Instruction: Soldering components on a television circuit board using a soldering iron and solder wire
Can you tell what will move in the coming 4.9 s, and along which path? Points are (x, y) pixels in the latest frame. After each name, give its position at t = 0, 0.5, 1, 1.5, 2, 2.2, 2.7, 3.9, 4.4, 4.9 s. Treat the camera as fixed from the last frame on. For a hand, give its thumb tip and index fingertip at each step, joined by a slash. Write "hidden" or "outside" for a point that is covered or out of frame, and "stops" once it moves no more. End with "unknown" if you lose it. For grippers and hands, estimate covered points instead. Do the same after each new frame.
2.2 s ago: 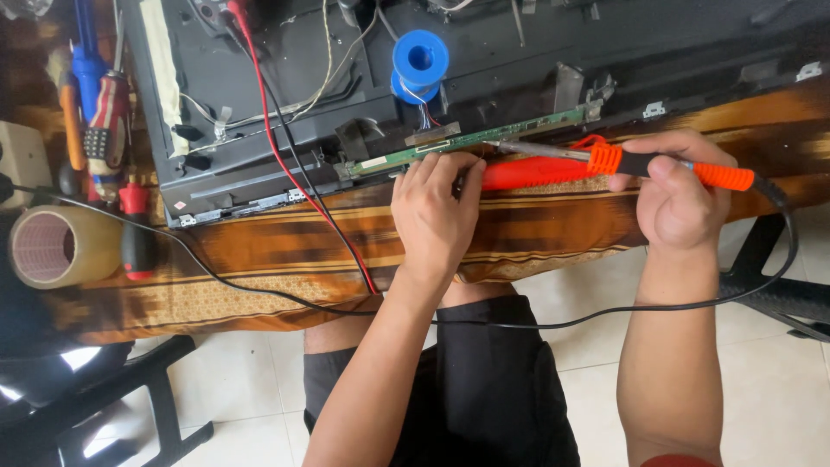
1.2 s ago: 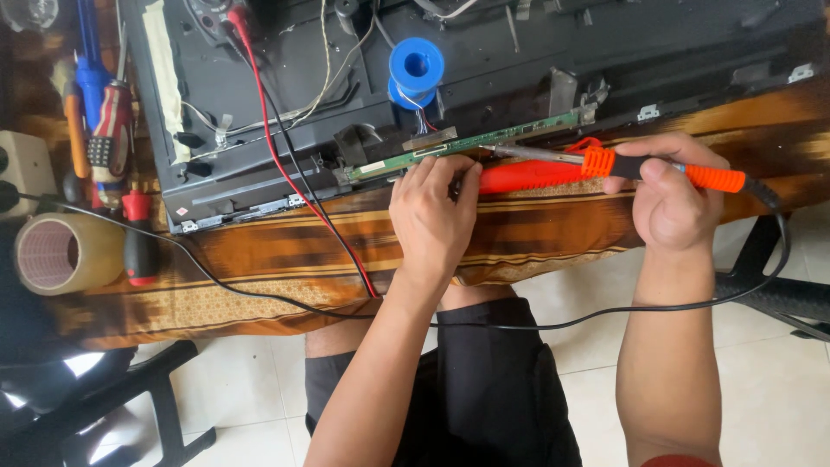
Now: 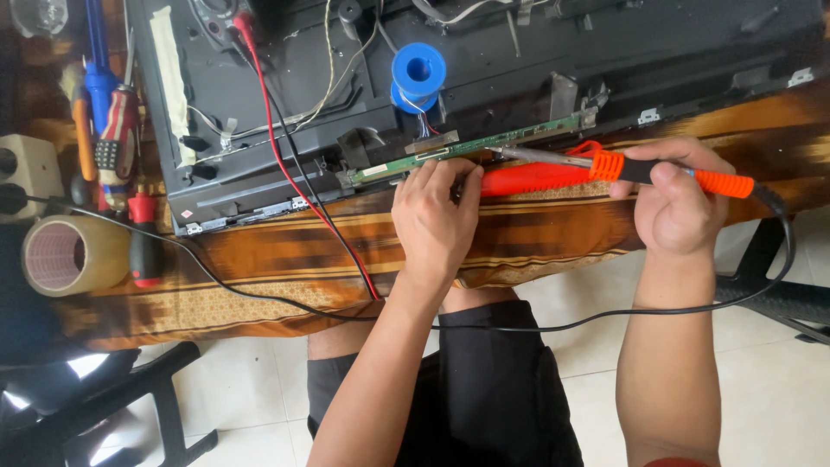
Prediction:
orange soldering iron: (628, 169) (627, 169) (625, 173) (622, 155) (621, 158) (624, 158) (629, 159) (320, 141) (46, 48) (63, 40)
left hand: (472, 169)/(471, 175) (473, 168)/(471, 175) (480, 178)/(474, 181) (485, 174)/(478, 178) (482, 173)/(476, 177) (481, 177)/(476, 180) (484, 173)/(475, 174) (299, 238)/(315, 236) (165, 276)/(209, 280) (177, 271)/(217, 267)
right hand: (660, 174)/(633, 158) (660, 173)/(634, 157) (657, 174)/(635, 159) (659, 153)/(629, 146) (660, 153)/(630, 146) (660, 158)/(634, 149) (663, 160)/(637, 144) (337, 186)/(334, 123) (79, 55)/(39, 48) (58, 92)/outside

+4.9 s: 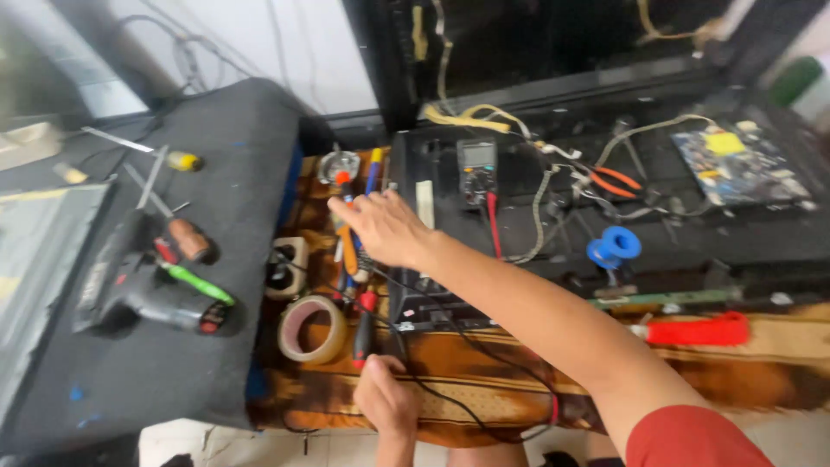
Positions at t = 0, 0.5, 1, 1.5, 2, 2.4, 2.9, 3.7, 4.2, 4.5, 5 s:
red utility knife: (690, 332) (682, 335) (749, 369) (725, 327) (744, 344) stops
left hand: (377, 369)/(400, 372) (500, 361)/(502, 353) (672, 329)/(641, 319) (686, 336)/(648, 319) (659, 323)/(650, 323) (656, 323)/(648, 321) (657, 323)/(649, 322) (659, 323)/(656, 326) (489, 346)/(488, 348) (406, 347)/(405, 346) (408, 348)/(408, 348)
right hand: (361, 229)/(333, 205) (685, 357)/(673, 329) (769, 382)/(742, 342) (721, 328)/(706, 303) (704, 318)/(688, 308) (692, 321)/(674, 311) (694, 320)/(672, 309) (697, 317)/(678, 308) (682, 345)/(680, 338) (550, 303)/(535, 294) (353, 212)/(338, 210)

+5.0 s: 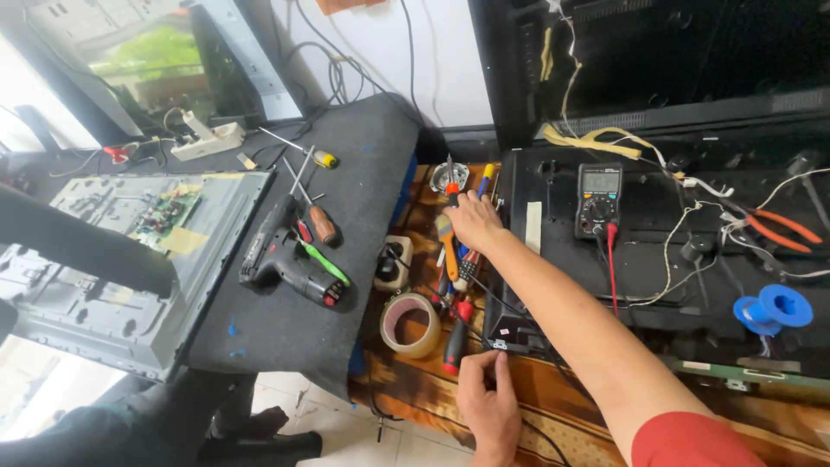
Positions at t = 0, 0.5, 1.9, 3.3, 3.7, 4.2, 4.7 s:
orange soldering iron: (453, 200) (458, 186) outside outside stops
left hand: (499, 356)/(499, 357) (494, 353)/(492, 351) (824, 403)/(814, 404) (819, 398)/(809, 404) stops
right hand: (460, 217)/(446, 213) (453, 202)/(449, 186) outside outside outside outside outside

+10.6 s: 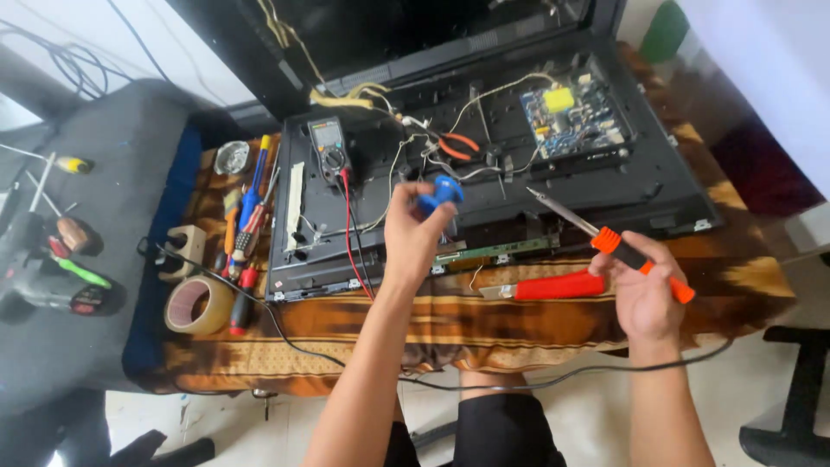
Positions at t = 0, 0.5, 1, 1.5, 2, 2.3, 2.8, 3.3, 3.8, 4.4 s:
orange soldering iron: (617, 249) (539, 253) (539, 246) (610, 244) (589, 262) (584, 263) stops
blue solder wire spool: (441, 197) (486, 259) (488, 300) (460, 300) stops
left hand: (452, 211)/(431, 199) (496, 277)/(467, 281) (481, 292)/(491, 278) (469, 279)/(466, 286) (462, 278)/(460, 291) stops
right hand: (660, 272)/(625, 242) (507, 270)/(536, 249) (526, 260)/(535, 243) (632, 257)/(614, 238) (611, 258)/(596, 258) (603, 258)/(590, 257) stops

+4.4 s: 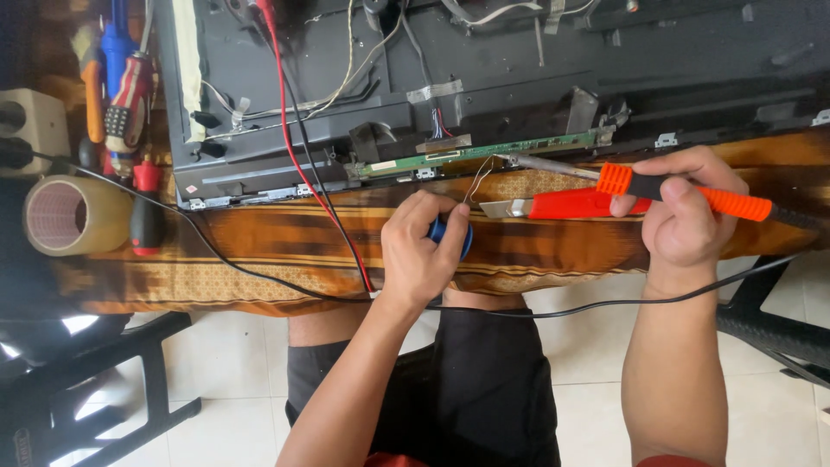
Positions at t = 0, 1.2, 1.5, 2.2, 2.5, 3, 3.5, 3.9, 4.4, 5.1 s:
orange soldering iron: (633, 184) (633, 184) (634, 186) (651, 182) (659, 178) (644, 182) (635, 182) stops
blue solder wire spool: (449, 233) (449, 233) (450, 234) (382, 81) (400, 55) stops
left hand: (461, 205)/(456, 219) (463, 205)/(457, 220) (464, 205)/(458, 218) (398, 58)/(392, 67) (477, 128)/(445, 101) (487, 173)/(480, 176) stops
right hand: (666, 185)/(641, 173) (665, 185)/(641, 173) (667, 187)/(642, 175) (689, 183)/(656, 170) (704, 181)/(662, 168) (672, 180)/(649, 173) (662, 182)/(644, 172) stops

